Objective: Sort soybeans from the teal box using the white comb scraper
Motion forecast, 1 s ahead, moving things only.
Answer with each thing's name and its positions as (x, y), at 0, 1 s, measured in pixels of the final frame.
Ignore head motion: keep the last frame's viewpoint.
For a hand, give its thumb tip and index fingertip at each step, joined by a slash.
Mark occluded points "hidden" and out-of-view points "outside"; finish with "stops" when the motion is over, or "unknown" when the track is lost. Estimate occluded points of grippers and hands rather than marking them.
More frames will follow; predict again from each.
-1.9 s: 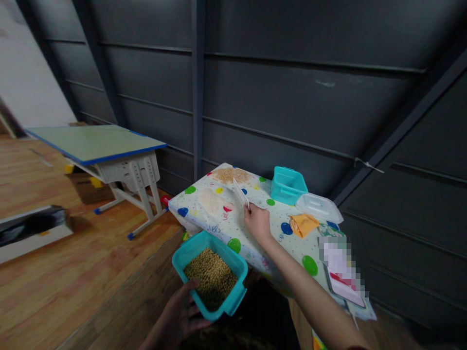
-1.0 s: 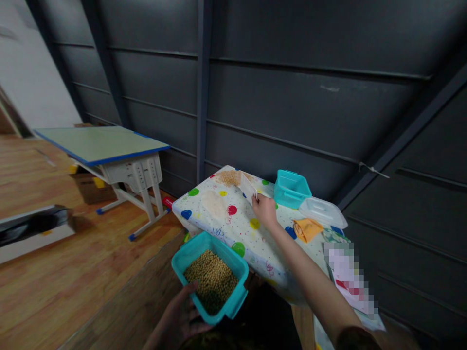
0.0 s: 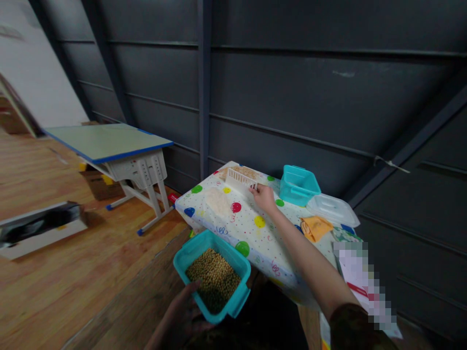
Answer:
white comb scraper: (241, 181) (262, 178)
right hand: (250, 189)/(254, 196) (268, 187)/(266, 191)

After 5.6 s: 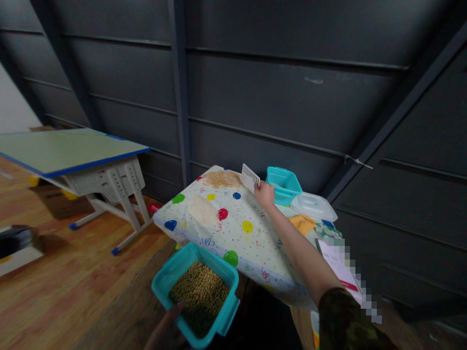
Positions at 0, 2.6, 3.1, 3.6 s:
white comb scraper: (250, 179) (231, 189) (218, 188) (245, 196)
right hand: (256, 185)/(256, 187) (243, 189)/(247, 193) (225, 194)/(223, 194) (251, 199)/(250, 199)

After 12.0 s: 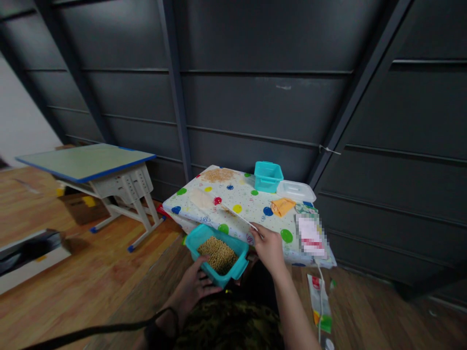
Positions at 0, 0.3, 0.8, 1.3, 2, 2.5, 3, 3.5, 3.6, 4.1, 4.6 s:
white comb scraper: (239, 219) (238, 226) (236, 231) (239, 208) (234, 232) (229, 197) (233, 203) (238, 217) (238, 227) (238, 233) (247, 217)
right hand: (252, 230)/(245, 225) (252, 235)/(244, 229) (249, 241)/(239, 237) (249, 216)/(244, 217) (248, 239)/(240, 236) (240, 200)/(241, 205) (245, 204)/(246, 208) (254, 221)/(250, 219) (254, 231)/(248, 229) (254, 239)/(245, 236) (261, 223)/(258, 221)

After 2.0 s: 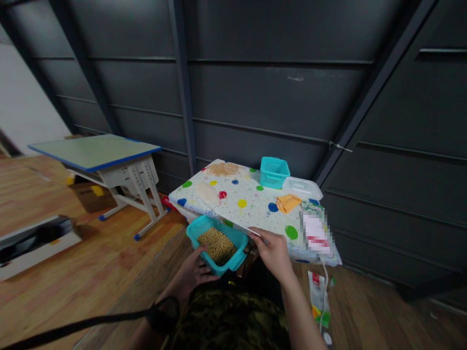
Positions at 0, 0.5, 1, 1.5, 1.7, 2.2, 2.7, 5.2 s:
white comb scraper: (239, 226) (234, 191) (239, 198) (243, 212) (243, 221) (244, 227) (252, 211) (257, 175)
left hand: (207, 249)/(209, 248) (207, 246)/(211, 252) (206, 247)/(210, 251) (208, 249)/(212, 251) (210, 247)/(214, 252) (210, 247)/(215, 253) (209, 251)/(213, 256) unknown
right hand: (254, 234)/(246, 230) (246, 195)/(246, 200) (250, 199)/(251, 203) (259, 216)/(255, 214) (260, 226)/(253, 224) (259, 234)/(250, 230) (267, 218)/(263, 216) (261, 178)/(261, 179)

